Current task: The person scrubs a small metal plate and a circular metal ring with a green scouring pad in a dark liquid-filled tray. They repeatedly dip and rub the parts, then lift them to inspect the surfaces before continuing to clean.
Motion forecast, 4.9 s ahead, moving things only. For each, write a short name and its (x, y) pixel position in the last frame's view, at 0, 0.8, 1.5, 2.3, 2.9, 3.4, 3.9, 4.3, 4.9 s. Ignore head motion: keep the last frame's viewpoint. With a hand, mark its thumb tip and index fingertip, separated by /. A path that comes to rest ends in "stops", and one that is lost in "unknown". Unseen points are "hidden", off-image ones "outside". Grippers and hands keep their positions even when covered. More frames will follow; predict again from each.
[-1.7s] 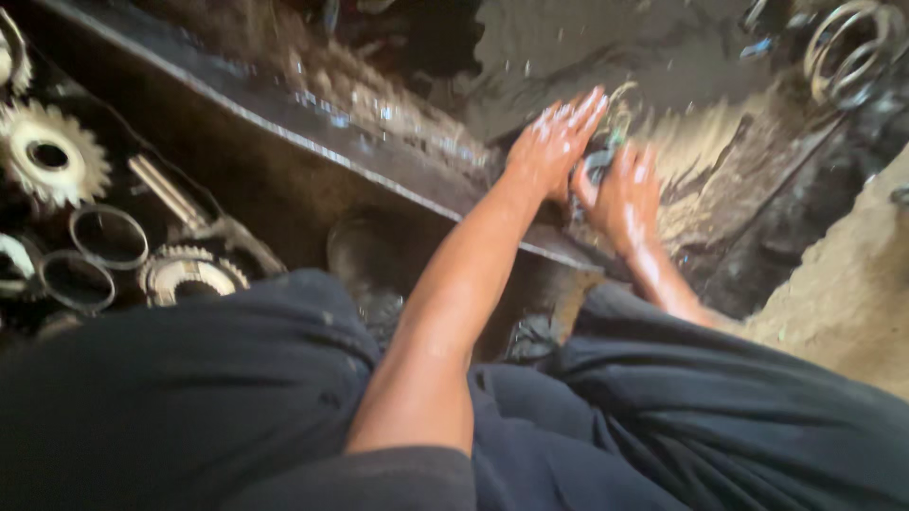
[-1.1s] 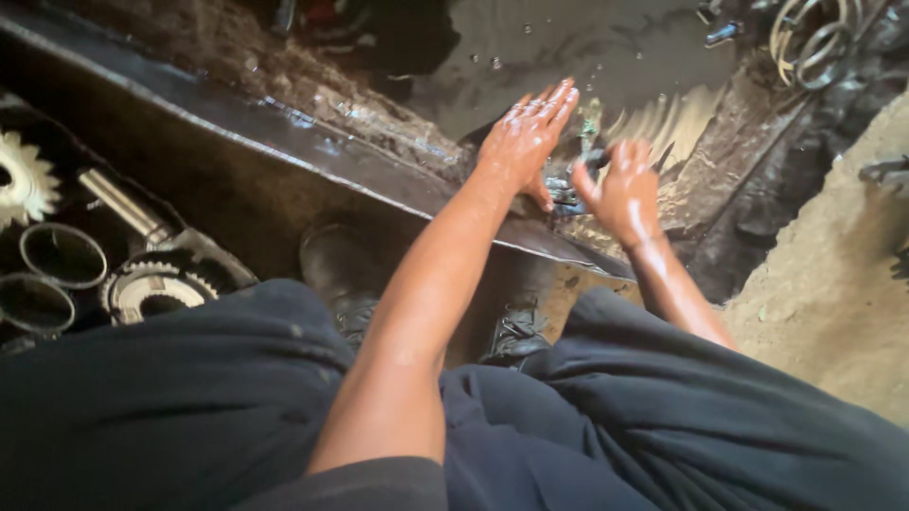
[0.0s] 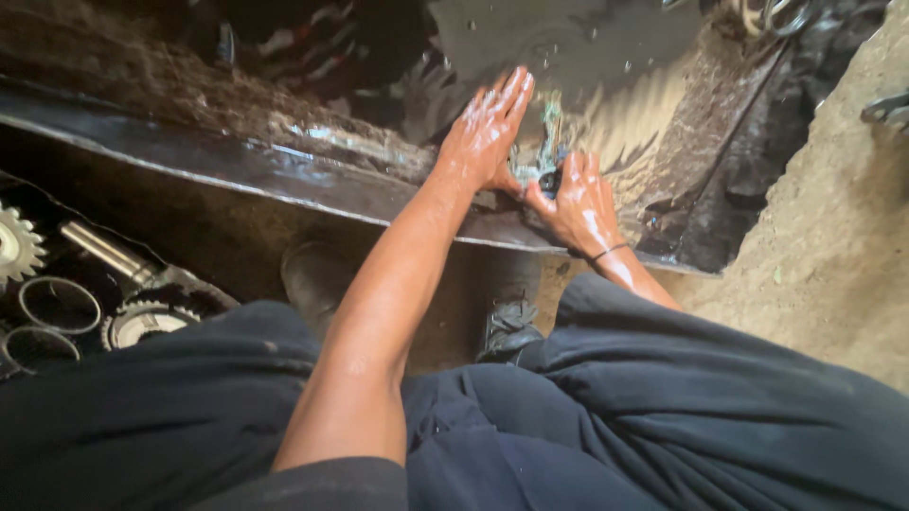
rectangular metal plate with green residue: (534, 145) (533, 139) (532, 147) (522, 144) (530, 158) stops
circular metal ring: (555, 183) (554, 179) (552, 192) (580, 185) (571, 183) (566, 194) (566, 184) stops
left hand: (518, 196)/(526, 80) (515, 199)/(526, 80) (515, 200)/(523, 81) (530, 193)/(482, 139) (523, 199)/(559, 124) (520, 200)/(557, 122) (522, 200)/(556, 122) (520, 201)/(555, 123) (521, 203)/(549, 106)
right hand: (535, 191)/(570, 175) (534, 187)/(567, 168) (532, 193)/(563, 170) (552, 192)/(589, 170) (547, 183)/(591, 155) (545, 196)/(585, 170) (545, 190)/(585, 161) (541, 187)/(577, 160) (541, 184)/(576, 149)

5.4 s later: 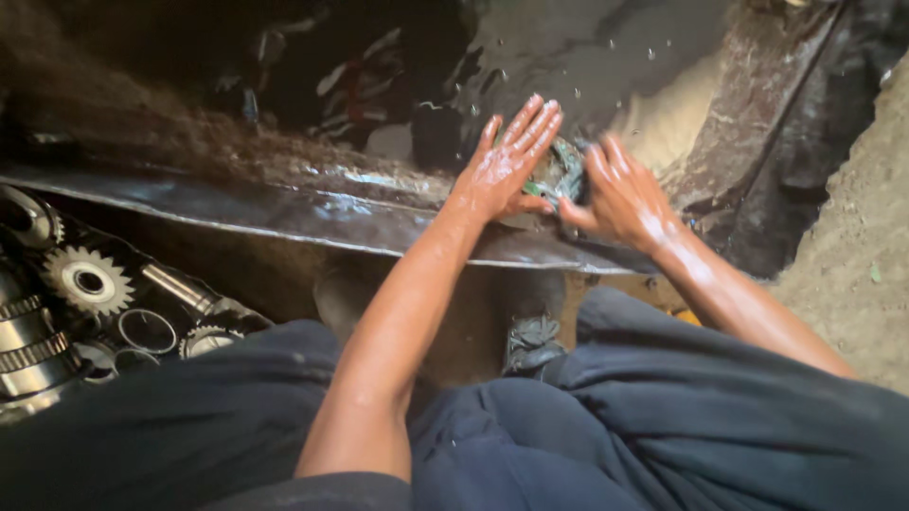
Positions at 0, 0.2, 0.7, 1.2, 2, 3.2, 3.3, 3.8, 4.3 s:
rectangular metal plate with green residue: (548, 170) (540, 161) (543, 168) (542, 171) (534, 157) (522, 150) (519, 150) (535, 160) (539, 163)
circular metal ring: (588, 190) (564, 167) (574, 190) (569, 150) (569, 159) (568, 152) (568, 150) (651, 134) (640, 151)
left hand: (543, 215)/(556, 112) (536, 211)/(556, 116) (532, 210)/(549, 112) (531, 215)/(551, 111) (530, 209)/(539, 101) (524, 189)/(502, 87) (523, 176)/(489, 94) (523, 156)/(493, 97) (513, 139)/(555, 97)
right hand: (554, 198)/(588, 149) (553, 192)/(592, 157) (545, 195)/(576, 154) (557, 173)/(591, 141) (541, 175)/(567, 136) (542, 157)/(570, 118) (546, 165)/(575, 132) (627, 140)/(669, 112) (615, 154)/(650, 127)

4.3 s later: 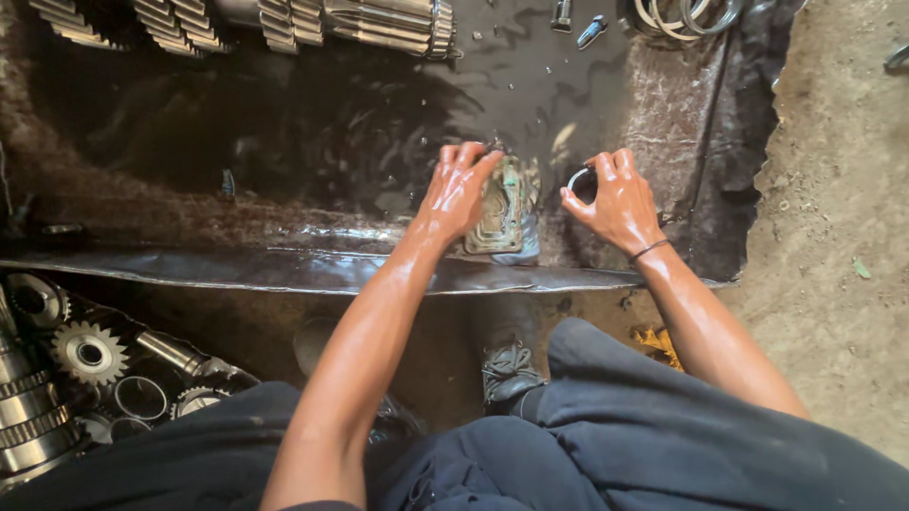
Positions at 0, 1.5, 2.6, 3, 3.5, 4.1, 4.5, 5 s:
rectangular metal plate with green residue: (496, 207) (506, 189) (504, 202) (510, 197) stops
circular metal ring: (587, 186) (544, 193) (520, 178) (532, 184) (534, 186) (528, 170) (541, 180) (537, 178)
left hand: (470, 190)/(499, 150) (516, 225)/(493, 146) (518, 231)/(499, 155) stops
right hand: (564, 191)/(592, 164) (527, 197)/(561, 174) (505, 195)/(536, 165) (514, 192)/(545, 161) (515, 198)/(545, 170) (517, 194)/(549, 169) (522, 195)/(555, 167) (525, 196)/(559, 172)

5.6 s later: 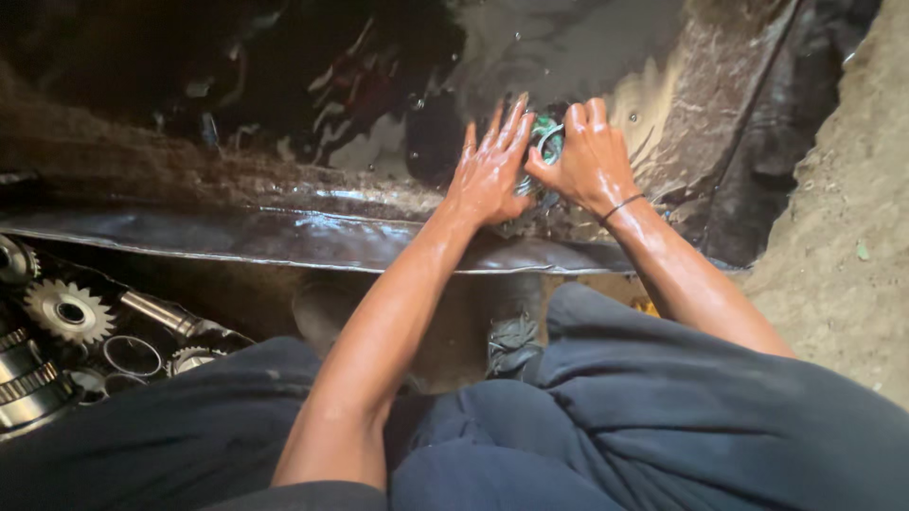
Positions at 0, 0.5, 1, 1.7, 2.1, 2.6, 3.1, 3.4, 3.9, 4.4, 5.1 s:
circular metal ring: (557, 145) (569, 176) (565, 166) (573, 180) (571, 152) (575, 171) (578, 187) (576, 181) (566, 158) (558, 145) (569, 141)
right hand: (538, 167)/(578, 141) (540, 170)/(574, 138) (538, 172)/(582, 125) (545, 174)/(583, 132) (553, 180)/(588, 154) (548, 179)/(583, 145) stops

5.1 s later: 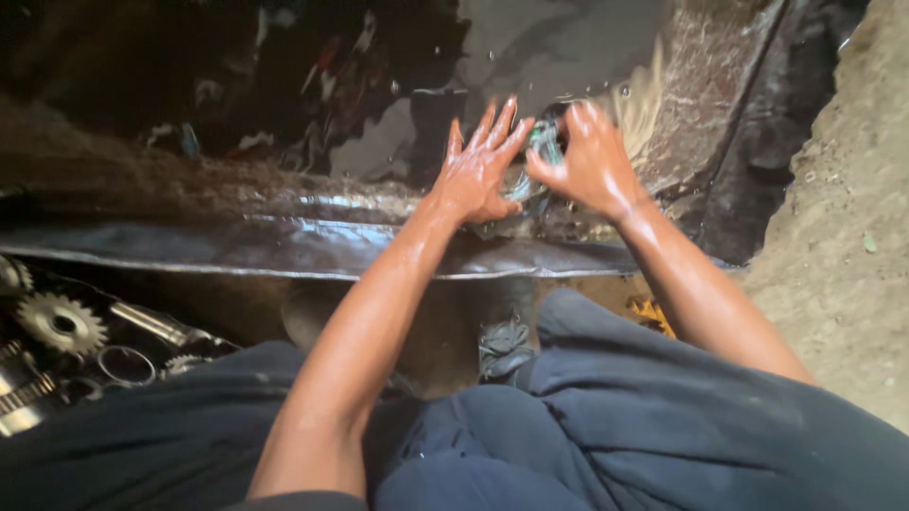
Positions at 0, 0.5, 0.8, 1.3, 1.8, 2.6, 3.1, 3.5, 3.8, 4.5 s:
circular metal ring: (557, 141) (574, 183) (570, 173) (578, 181) (584, 182) (559, 152) (557, 190) (552, 169) (549, 165) (550, 152)
right hand: (535, 173)/(569, 152) (542, 175)/(569, 151) (543, 176)/(572, 154) (553, 190)/(582, 172) (554, 181)/(585, 161) (542, 172)/(571, 159) (531, 179)/(566, 144) (531, 179)/(571, 150) (530, 185)/(568, 155) (532, 172)/(569, 145)

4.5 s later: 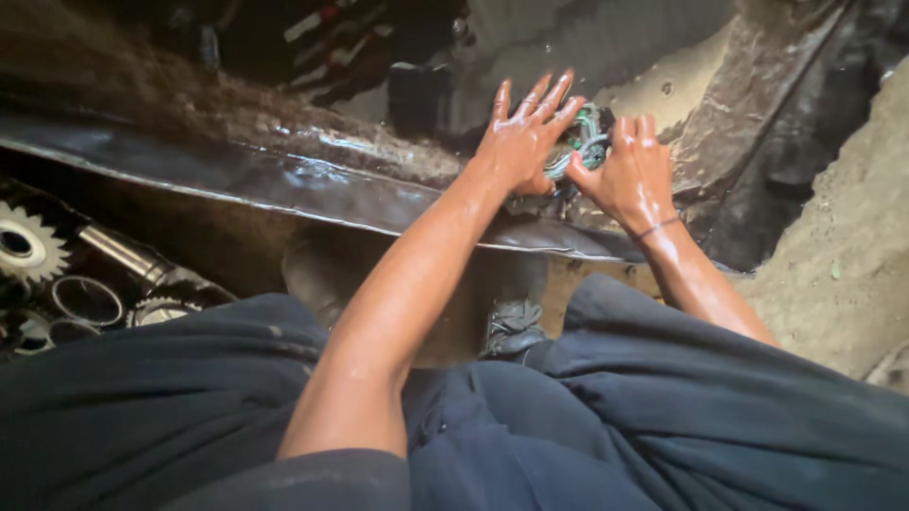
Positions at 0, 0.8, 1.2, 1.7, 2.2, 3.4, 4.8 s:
rectangular metal plate with green residue: (565, 153) (567, 157) (564, 159) (563, 157) (564, 156) (565, 162) (620, 237)
left hand: (541, 195)/(579, 101) (542, 200)/(577, 104) (545, 201)/(579, 106) (549, 199)/(581, 104) (546, 204)/(576, 103) (542, 206)/(577, 106) (667, 83)/(687, 24)
right hand: (575, 168)/(616, 148) (569, 157)/(611, 114) (578, 149)/(616, 123) (570, 161)/(608, 130) (562, 161)/(593, 115) (565, 162)/(607, 115) (749, 186)/(809, 131)

